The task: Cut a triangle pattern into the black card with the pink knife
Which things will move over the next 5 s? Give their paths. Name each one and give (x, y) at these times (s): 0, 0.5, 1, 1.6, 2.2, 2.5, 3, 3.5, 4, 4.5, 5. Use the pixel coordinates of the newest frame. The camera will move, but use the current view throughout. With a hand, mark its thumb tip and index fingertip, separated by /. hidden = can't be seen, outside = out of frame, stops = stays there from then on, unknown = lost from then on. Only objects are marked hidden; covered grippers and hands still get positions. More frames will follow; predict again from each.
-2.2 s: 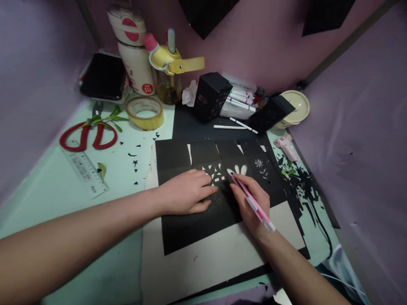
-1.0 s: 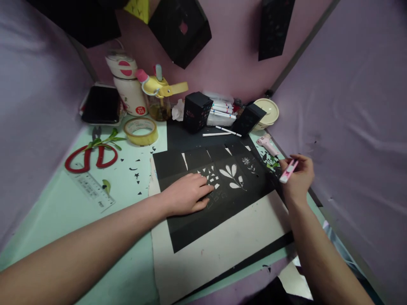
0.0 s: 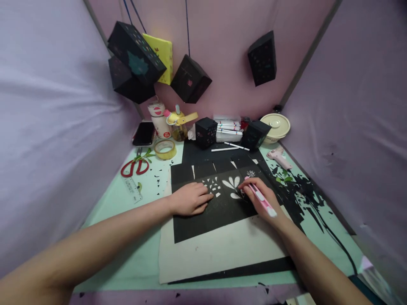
pink craft knife: (261, 199) (246, 209) (245, 208) (247, 207) (248, 207) (261, 195) (224, 184) (225, 188) (224, 191) (224, 192) (225, 195)
left hand: (208, 204)/(213, 198) (211, 186)/(216, 182) (199, 176)/(202, 173) (185, 174)/(183, 172) (197, 188)/(197, 182) (207, 203)/(202, 182) (206, 210)/(203, 184) stops
right hand: (245, 187)/(243, 185) (236, 201)/(231, 193) (236, 201)/(231, 194) (236, 201)/(232, 194) (236, 199)/(234, 194) (243, 190)/(237, 188) (210, 194)/(207, 191) (211, 196)/(211, 193) (212, 192)/(211, 195) (211, 194)/(210, 195) (212, 199)/(209, 198)

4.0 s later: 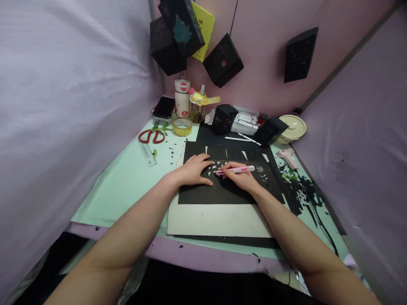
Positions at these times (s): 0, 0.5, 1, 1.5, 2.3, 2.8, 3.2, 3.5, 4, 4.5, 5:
pink craft knife: (235, 170) (234, 171) (235, 174) (235, 177) (237, 177) (236, 178) (235, 181) (237, 182) (237, 183) (238, 176) (239, 170)
right hand: (223, 170)/(221, 172) (222, 171)/(220, 173) (222, 175)/(219, 175) (222, 176)/(217, 176) (224, 173)/(220, 176) (223, 177)/(218, 175) (222, 179)/(217, 177) (223, 178)/(219, 178) (223, 180)/(219, 180) (226, 176)/(220, 174) (223, 173)/(222, 170)

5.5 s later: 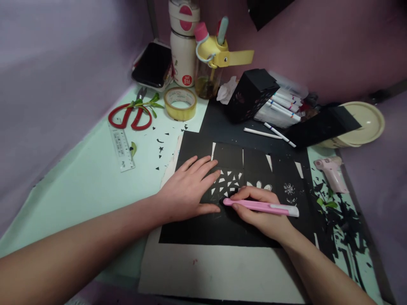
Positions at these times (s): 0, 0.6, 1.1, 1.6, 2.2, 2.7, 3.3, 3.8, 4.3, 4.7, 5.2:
pink craft knife: (260, 207) (260, 203) (257, 201) (253, 202) (255, 202) (257, 204) (258, 205) (259, 204) (256, 204) stops
left hand: (218, 209)/(219, 174) (219, 210)/(219, 174) (219, 213)/(219, 174) (217, 215)/(219, 175) (217, 214)/(219, 175) (217, 215)/(220, 175) (218, 214)/(221, 174) (218, 215)/(220, 174) (200, 155)/(197, 137) (148, 60)/(150, 67) (148, 63)/(146, 70)

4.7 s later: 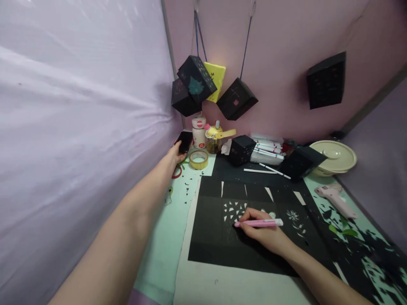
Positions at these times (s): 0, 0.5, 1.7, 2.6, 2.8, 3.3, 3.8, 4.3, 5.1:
left hand: (183, 141)/(183, 143) (182, 142)/(181, 144) (178, 147)/(175, 146) unknown

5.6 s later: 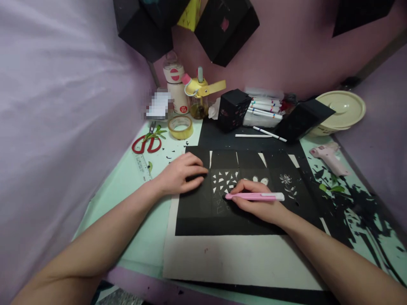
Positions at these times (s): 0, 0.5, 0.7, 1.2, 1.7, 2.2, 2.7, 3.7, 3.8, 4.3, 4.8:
pink craft knife: (254, 197) (254, 197) (253, 197) (254, 195) (261, 192) (269, 220) (266, 222) (269, 226) (270, 227) (261, 225) (261, 223)
black card with cut-out patterns: (244, 191) (244, 191) (244, 191) (244, 191) (241, 187) (239, 198) stops
left hand: (203, 177)/(210, 174) (213, 211)/(222, 205) (212, 211)/(221, 204) (212, 211)/(221, 204) (211, 211)/(220, 204) (221, 229)/(235, 214) (221, 229)/(235, 213) (215, 210)/(225, 196) (206, 184)/(213, 177) (157, 101)/(154, 95) unknown
right hand: (233, 198)/(232, 199) (231, 198)/(230, 199) (230, 199)/(230, 199) (231, 196)/(233, 198) (238, 190)/(240, 193) (244, 203)/(247, 208) (243, 207)/(244, 212) (244, 206)/(245, 213) (244, 206)/(245, 212) (243, 212)/(243, 216) (244, 212)/(244, 216)

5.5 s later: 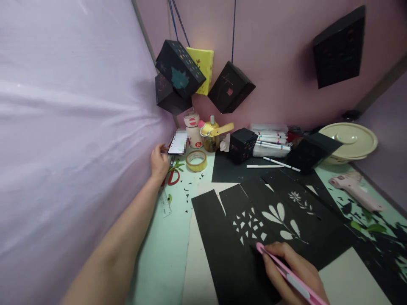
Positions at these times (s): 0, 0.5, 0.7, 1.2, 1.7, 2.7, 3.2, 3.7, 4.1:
pink craft knife: (290, 275) (288, 274) (289, 273) (290, 274) (301, 284) (293, 270) stops
left hand: (163, 155)/(165, 143) (166, 161)/(167, 147) (167, 161)/(168, 147) (167, 160)/(168, 146) (180, 162)/(183, 152) (237, 247)/(250, 248) stops
right hand: (265, 256)/(266, 260) (265, 254)/(265, 258) (267, 254)/(266, 258) (265, 254)/(266, 257) (266, 253)/(266, 253) (262, 247)/(267, 255) stops

